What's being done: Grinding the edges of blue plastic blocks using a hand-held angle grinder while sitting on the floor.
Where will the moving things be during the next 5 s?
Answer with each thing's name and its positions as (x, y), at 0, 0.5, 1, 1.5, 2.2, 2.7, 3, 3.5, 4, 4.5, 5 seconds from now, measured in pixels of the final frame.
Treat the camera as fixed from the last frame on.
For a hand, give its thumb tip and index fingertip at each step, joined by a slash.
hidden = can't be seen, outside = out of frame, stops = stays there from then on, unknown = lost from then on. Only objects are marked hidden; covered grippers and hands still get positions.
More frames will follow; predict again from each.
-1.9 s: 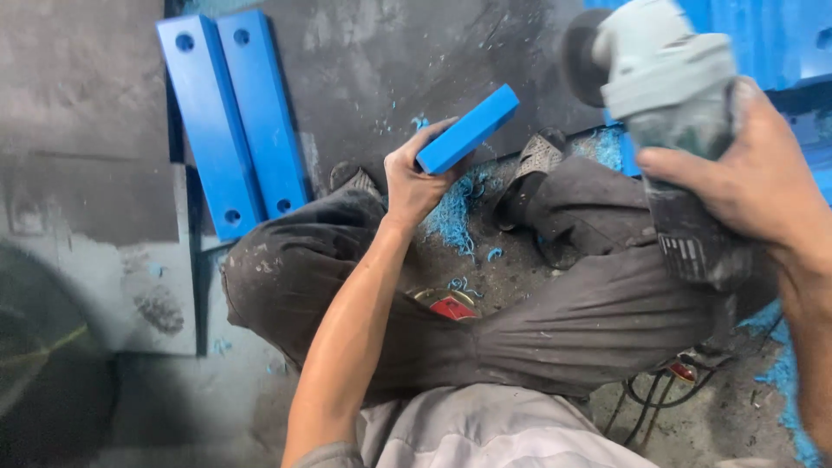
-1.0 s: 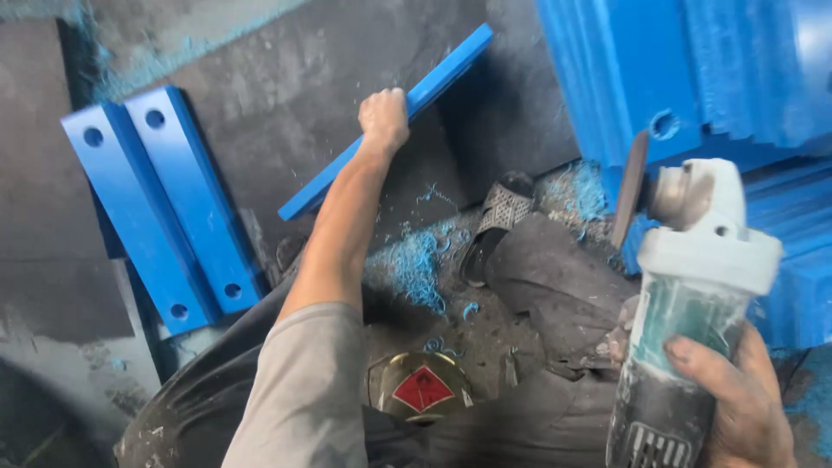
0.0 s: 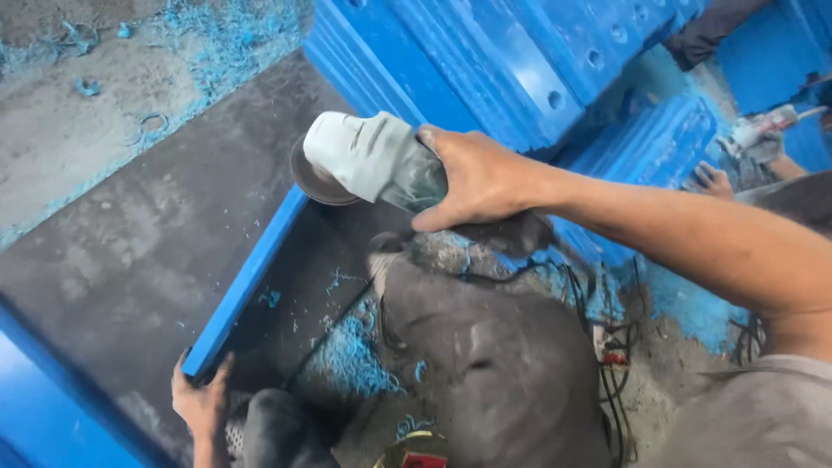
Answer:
angle grinder: (406, 175) (318, 258) (251, 329) (339, 221) (314, 236) (396, 146) (322, 198) (420, 120) (474, 134) (655, 196) (485, 312)
blue plastic block with two holes: (247, 279) (290, 211) (296, 211) (290, 220) (277, 229) (275, 229) (277, 218) (284, 205) (269, 181) (248, 250) (276, 222)
left hand: (229, 360)/(193, 351) (211, 342)/(182, 331) (223, 326)/(191, 324) (220, 329)/(190, 324) (213, 321)/(190, 312) (219, 318)/(192, 313) (216, 313)/(196, 313) (213, 312)/(192, 312) (219, 270)/(182, 257) (244, 253)/(202, 222) (274, 306)/(214, 274)
right hand: (424, 224)/(417, 151) (337, 300)/(322, 247) (279, 356)/(256, 303) (348, 261)/(347, 212) (331, 270)/(333, 219) (385, 178)/(401, 135) (347, 227)/(352, 176) (406, 142)/(424, 110) (456, 163)/(467, 111) (633, 250)/(645, 132) (489, 384)/(511, 264)

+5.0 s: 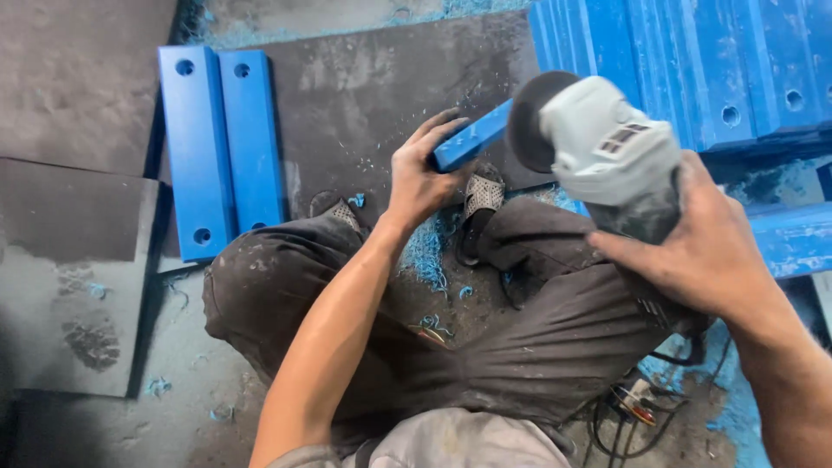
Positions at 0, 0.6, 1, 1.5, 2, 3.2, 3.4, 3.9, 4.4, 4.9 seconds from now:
angle grinder: (624, 182) (568, 167) (558, 156) (557, 171) (589, 162) (592, 146) (589, 152) (619, 140) (627, 137) (567, 170)
blue plastic block with two holes: (471, 140) (447, 155) (444, 155) (440, 157) (452, 153) (457, 146) (457, 149) (468, 133) (471, 136) (443, 159)
right hand: (602, 236)/(656, 157) (554, 223)/(604, 150) (539, 213)/(590, 134) (539, 223)/(591, 148) (565, 221)/(621, 146) (562, 204)/(621, 138) (567, 195)/(629, 126) (585, 187)/(647, 134) (588, 178)/(644, 121) (557, 223)/(604, 150)

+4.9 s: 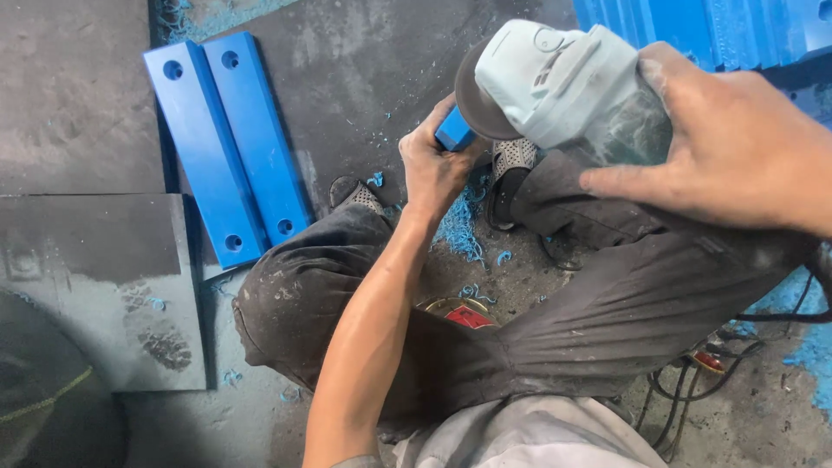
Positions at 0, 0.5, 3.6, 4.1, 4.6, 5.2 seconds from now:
angle grinder: (605, 117) (634, 95) hidden (722, 137) (719, 132) (739, 179)
blue plastic block with two holes: (455, 130) (469, 121) (375, 202) (274, 127) (256, 128) (262, 140)
left hand: (486, 128)/(467, 87) (488, 129)/(470, 87) (320, 265)/(306, 261) (294, 235)/(278, 236) (281, 221)/(271, 226) (280, 216)/(283, 237)
right hand: (599, 184)/(652, 82) (612, 161)/(676, 58) unknown

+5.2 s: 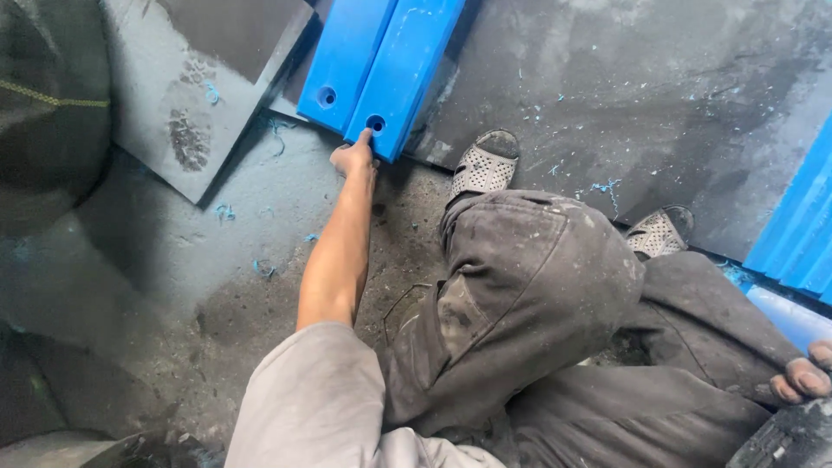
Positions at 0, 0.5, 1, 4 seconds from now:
blue plastic block with two holes: (410, 52) (411, 66) (444, 54) (444, 54)
left hand: (370, 129)/(357, 148) (369, 129)/(359, 149) (407, 116)/(396, 107) (515, 165)/(515, 138)

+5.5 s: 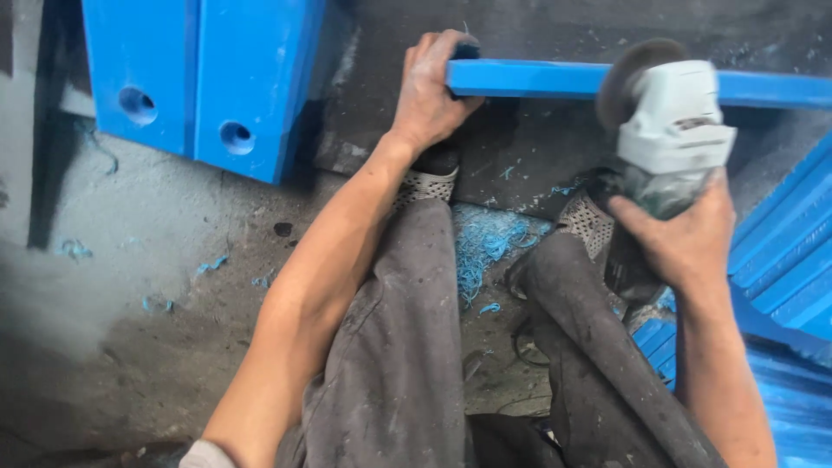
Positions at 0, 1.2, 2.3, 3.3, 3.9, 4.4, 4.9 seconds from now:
angle grinder: (670, 162) (822, 183) (820, 171) outside outside outside outside
blue plastic block with two holes: (637, 83) (622, 59) (612, 59) outside (704, 162) outside (807, 238)
left hand: (477, 89)/(474, 46) (476, 64)/(466, 36) (471, 63)/(465, 35) (532, 17)/outside (793, 129)/outside (799, 251)/outside (754, 267)/outside
right hand: (616, 201)/(679, 155) (801, 159)/outside (788, 166)/outside outside unknown

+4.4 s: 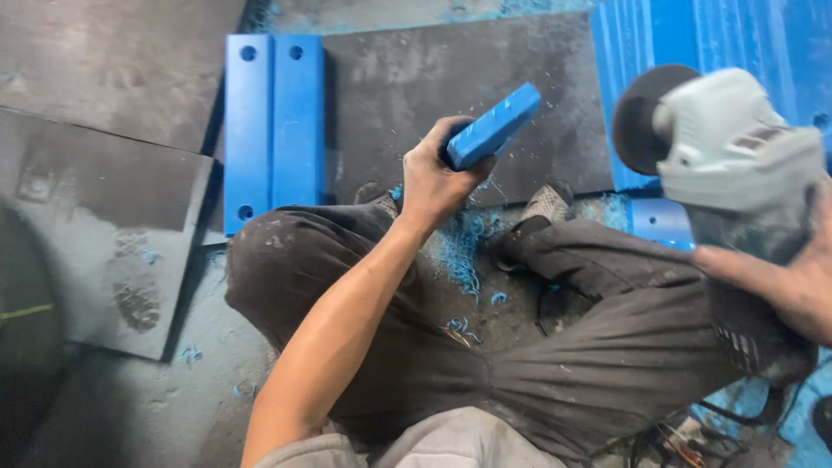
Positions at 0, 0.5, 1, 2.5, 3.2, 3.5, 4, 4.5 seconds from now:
angle grinder: (741, 202) (689, 168) (694, 160) (602, 183) (593, 171) (598, 162) (610, 188) (654, 173)
blue plastic block with two holes: (489, 130) (496, 159) (494, 157) (463, 174) (472, 175) (477, 173) (467, 173) (492, 162)
left hand: (490, 160)/(472, 123) (497, 178)/(492, 141) (495, 182)/(489, 140) (502, 183)/(491, 153) (494, 178)/(491, 158) (494, 181)/(489, 155) (498, 182)/(490, 154) (496, 182)/(493, 145)
right hand: (704, 259)/(738, 189) (656, 218)/(687, 139) (659, 209)/(693, 123) (593, 248)/(649, 162) (574, 233)/(616, 141) (576, 228)/(614, 137) (594, 249)/(630, 165) (615, 237)/(651, 151)

